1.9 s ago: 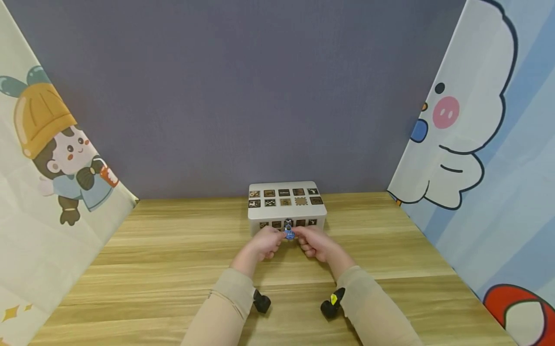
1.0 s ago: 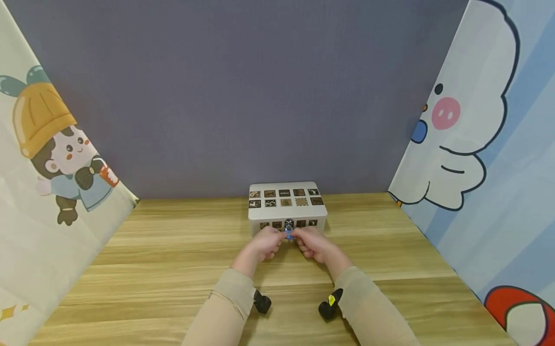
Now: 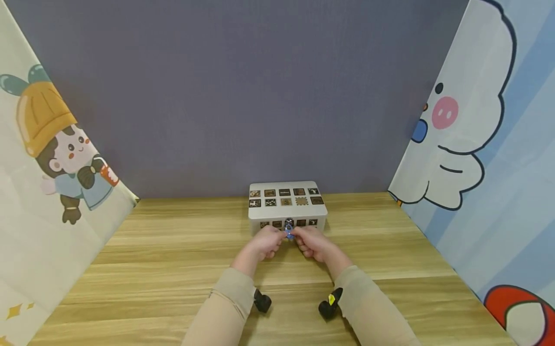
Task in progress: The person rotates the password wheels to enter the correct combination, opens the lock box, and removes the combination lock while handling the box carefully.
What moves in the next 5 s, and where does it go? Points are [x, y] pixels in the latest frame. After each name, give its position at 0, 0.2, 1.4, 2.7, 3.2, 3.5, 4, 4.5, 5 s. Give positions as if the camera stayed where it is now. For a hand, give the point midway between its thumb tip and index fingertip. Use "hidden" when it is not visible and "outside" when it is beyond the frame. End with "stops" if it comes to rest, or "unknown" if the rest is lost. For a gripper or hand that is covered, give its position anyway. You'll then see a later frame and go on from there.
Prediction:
small blue combination padlock: [289, 234] [290, 234] [291, 233] [282, 251] stops
left hand: [289, 239] [289, 239] [288, 239] [279, 256] stops

